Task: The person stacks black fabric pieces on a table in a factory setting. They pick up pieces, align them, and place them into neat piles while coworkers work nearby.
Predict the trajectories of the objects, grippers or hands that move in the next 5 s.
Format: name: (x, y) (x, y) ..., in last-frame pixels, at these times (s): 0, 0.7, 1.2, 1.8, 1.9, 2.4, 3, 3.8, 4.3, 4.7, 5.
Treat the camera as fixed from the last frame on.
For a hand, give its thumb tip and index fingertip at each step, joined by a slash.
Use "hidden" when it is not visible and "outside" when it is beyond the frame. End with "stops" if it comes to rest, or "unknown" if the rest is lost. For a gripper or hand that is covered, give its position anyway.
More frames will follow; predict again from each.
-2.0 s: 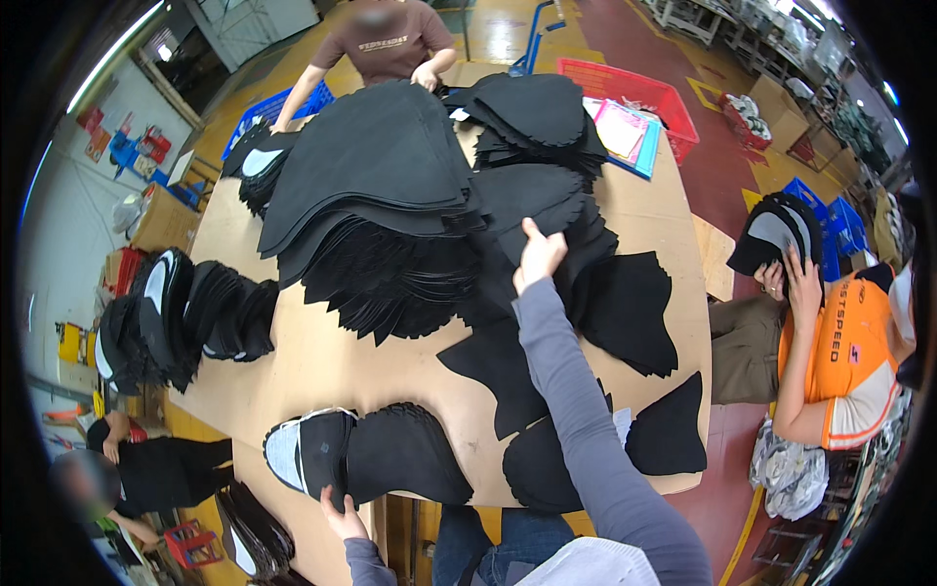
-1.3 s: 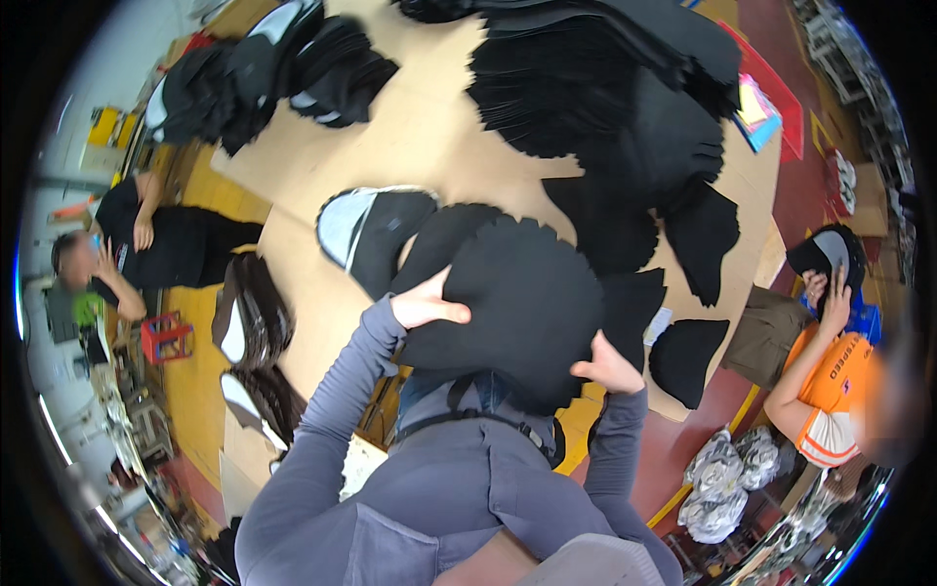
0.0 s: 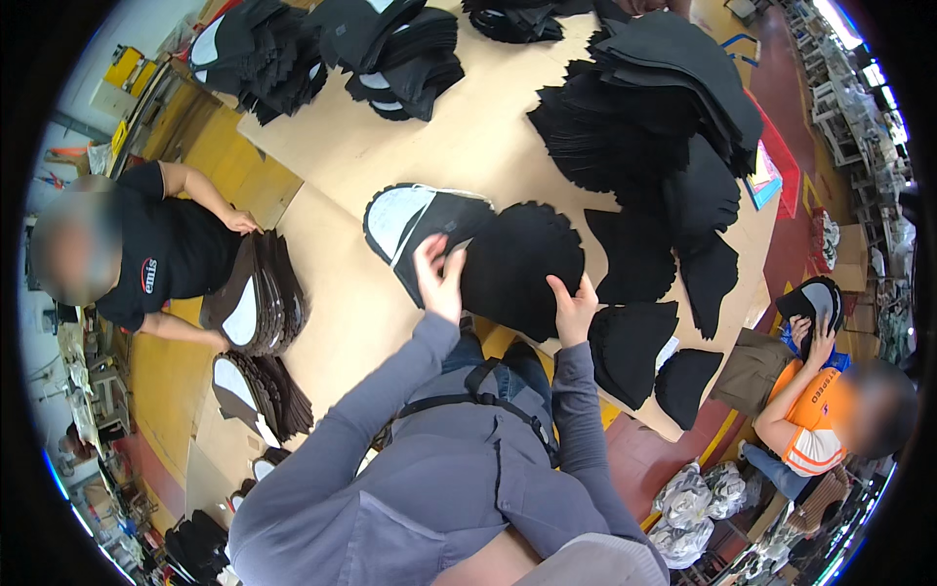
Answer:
stack of black fabric pieces: (523, 268) (562, 285) (557, 298) (532, 251) (536, 276) (515, 265) (511, 282) stops
tied bundle of black and white fabric pieces: (416, 227) (416, 227) (416, 227) (416, 227) (416, 227) (416, 227) (415, 231) (358, 302) stops
left hand: (468, 257)/(448, 237) (537, 271)/(476, 201) (551, 296)/(464, 195) (523, 291)/(511, 243) (513, 287)/(514, 258) (465, 307)/(466, 308) (416, 239)/(430, 243) (344, 320)/(334, 328) (503, 236)/(486, 220) (498, 246)/(487, 232) (499, 251)/(488, 235)
right hand: (550, 277)/(561, 263) (682, 292)/(672, 240) (682, 320)/(672, 255) (586, 304)/(617, 260) (599, 307)/(619, 270) (551, 268)/(564, 250) (569, 323)/(571, 312) (578, 313)/(577, 303) (738, 201)/(732, 191) (734, 128)/(710, 137) (729, 124)/(719, 136)

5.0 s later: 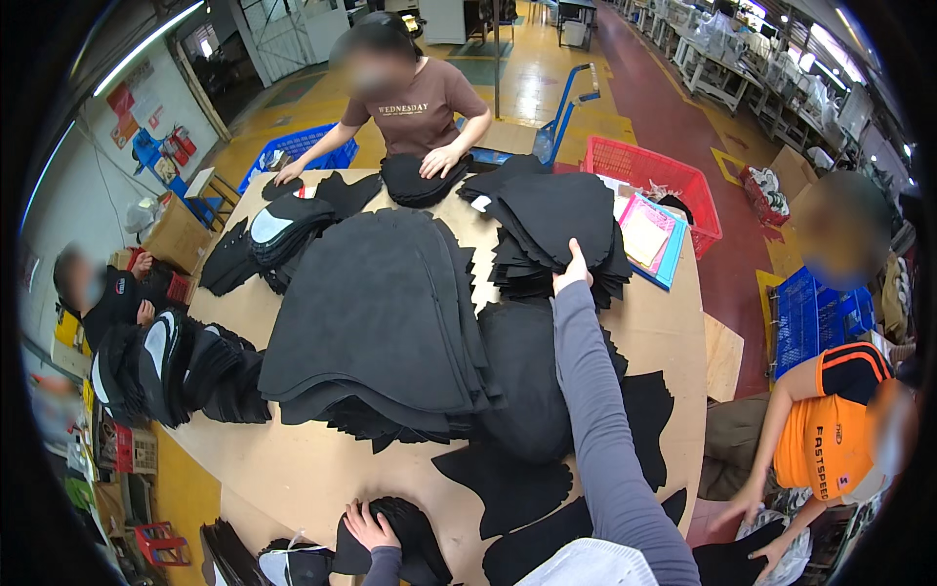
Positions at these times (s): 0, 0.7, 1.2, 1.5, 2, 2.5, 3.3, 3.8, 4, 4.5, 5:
stack of black fabric pieces: (556, 215) (637, 464) outside outside (356, 564) (361, 583) (373, 583) (365, 575) (369, 570) (356, 577) outside
left hand: (379, 515)/(365, 504) (395, 498)/(370, 488) outside/(343, 580) (349, 577)/(328, 556) (362, 570)/(332, 546) (361, 583)/(323, 561) (372, 582)/(350, 556) (359, 580)/(326, 557) (320, 576)/(309, 551) outside/(307, 573) outside/(302, 583)
right hand: (572, 234)/(573, 250) (688, 498)/(684, 466) outside (475, 562)/(436, 542) (452, 536)/(436, 521) (459, 535)/(428, 537) (457, 528)/(428, 517) (391, 577)/(409, 532) outside (469, 540)/(464, 516) (426, 584)/(431, 532)

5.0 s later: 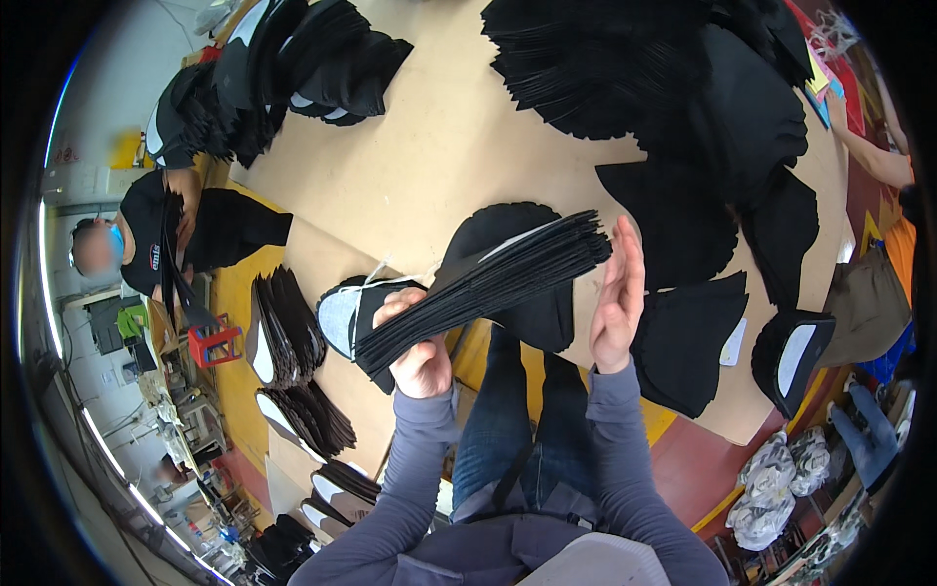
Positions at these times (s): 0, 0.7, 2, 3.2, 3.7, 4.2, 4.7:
stack of black fabric pieces: (483, 290) (471, 294) (499, 317) (526, 298) (516, 282) (506, 285) (508, 280)
thin stack of black fabric pieces: (671, 220) (671, 220) (671, 220) (671, 220) (671, 220) (642, 221) (635, 225)
left hand: (426, 356)/(395, 305) (424, 350)/(387, 307) (398, 318)/(430, 292) (474, 351)/(473, 356) (463, 325)/(449, 304) (434, 313)/(422, 299) (451, 279)/(432, 261)
right hand: (612, 307)/(629, 227) (555, 313)/(582, 286) (537, 350)/(559, 314) (583, 276)/(622, 240) (581, 275)/(617, 250) (642, 253)/(664, 272) (650, 248)/(665, 238)

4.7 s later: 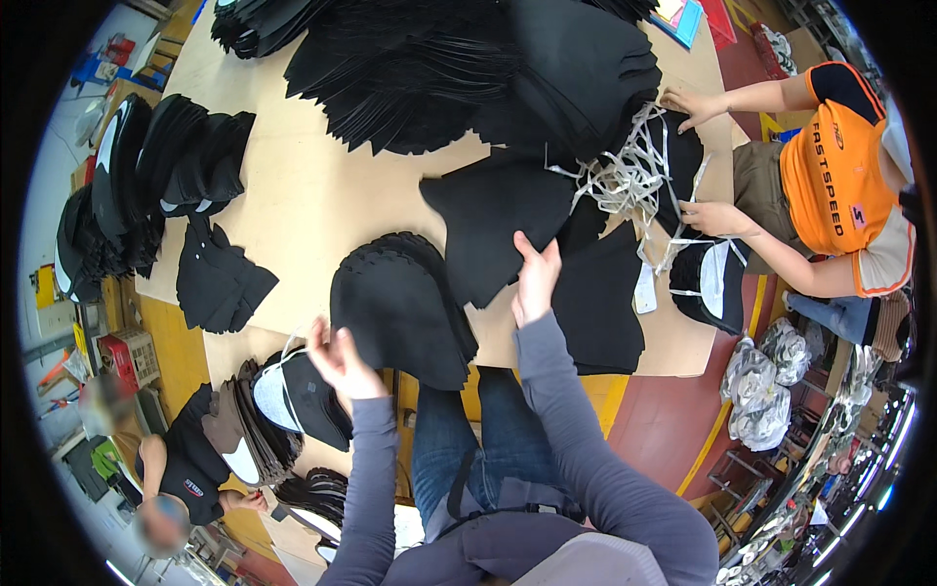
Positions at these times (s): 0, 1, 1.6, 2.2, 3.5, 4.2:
thin stack of black fabric pieces: (495, 220) (657, 291) (485, 203) stops
black scalloped fabric piece: hidden (477, 209) (446, 240) (446, 240) hidden hidden
small pile of black scalloped fabric pieces: (600, 305) (600, 305) (600, 305) (573, 319) (591, 325) (591, 325)
left hand: (341, 332)/(319, 320) (489, 238)/(480, 228) (480, 324)/(482, 307) (559, 348)/(545, 329) (343, 281)/(339, 275) (337, 289)/(344, 288)
right hand: (522, 234)/(536, 218) (713, 334)/(694, 301) (534, 208)/(539, 188) (595, 244)/(595, 252) (459, 321)/(454, 286) (386, 360)/(371, 329)

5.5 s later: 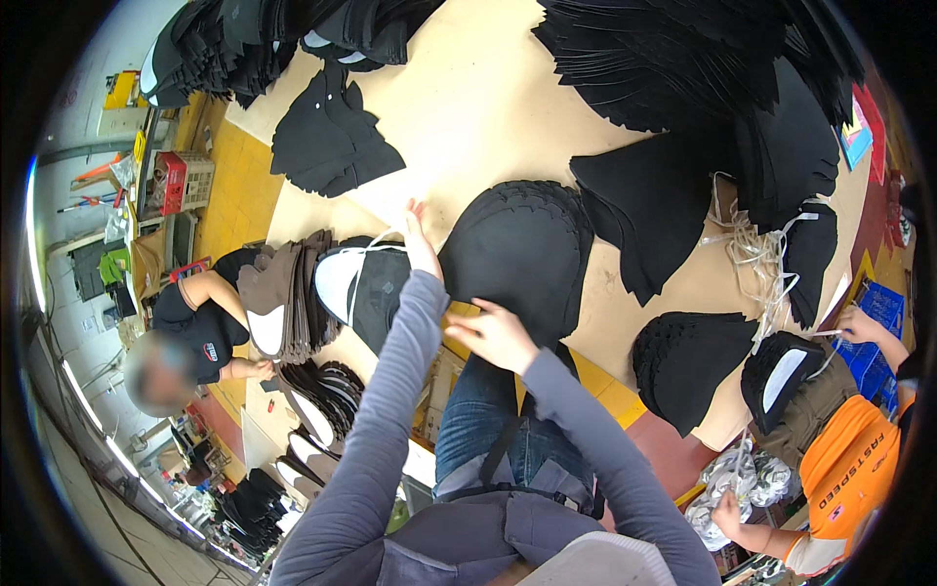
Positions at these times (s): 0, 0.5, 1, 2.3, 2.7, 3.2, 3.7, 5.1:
stack of black fabric pieces: (515, 259) (510, 255) (525, 257) (536, 261) (536, 261) (536, 261) hidden hidden
black fabric piece: hidden hidden hidden hidden (809, 27) (908, 205) (523, 279) (520, 256)
thick stack of black fabric pieces: hidden hidden hidden hidden hidden (841, 61) (841, 61) (804, 48)
left hand: (404, 212)/(411, 200) (537, 213)/(508, 184) (468, 200)/(423, 181) (523, 220)/(518, 192) (490, 236)/(482, 205) (519, 233)/(512, 202) (501, 241)/(508, 229) unknown
right hand: (457, 336)/(460, 293) (554, 266)/(574, 240) (554, 260)/(576, 234) (839, 209)/(832, 195) (788, 46)/(832, 71) (879, 264)/(882, 263) (517, 229)/(517, 207) (829, 90)/(822, 85)

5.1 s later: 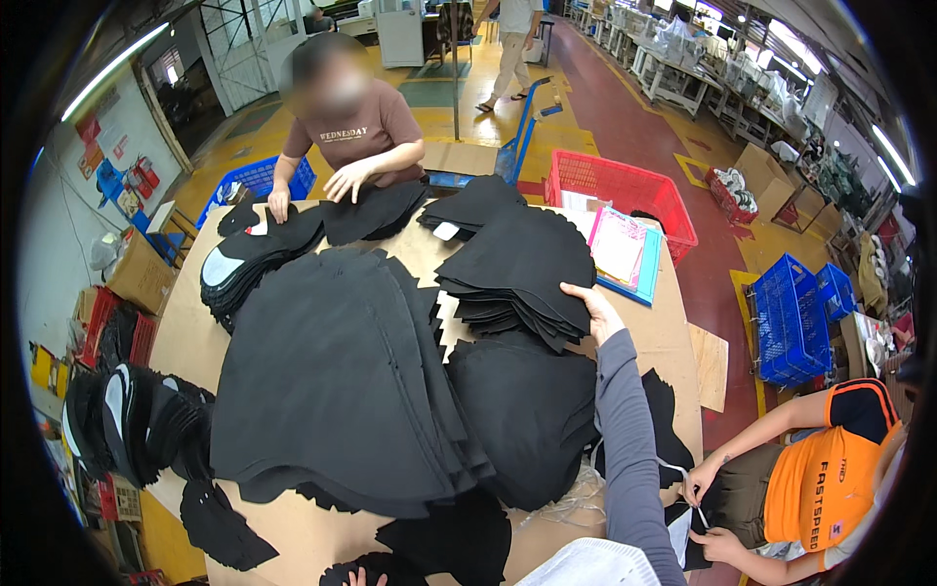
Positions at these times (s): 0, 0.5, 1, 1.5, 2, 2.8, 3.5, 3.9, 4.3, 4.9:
thick stack of black fabric pieces: (524, 261) (600, 415) outside outside outside outside outside outside outside outside
black fabric pieces with white patches: hidden hidden hidden hidden hidden outside (455, 574) (462, 545) (452, 553) outside
right hand: (563, 286)/(561, 276) (627, 446)/(624, 426) outside outside outside outside/(356, 568) outside (457, 576)/(461, 549) outside/(444, 569) outside

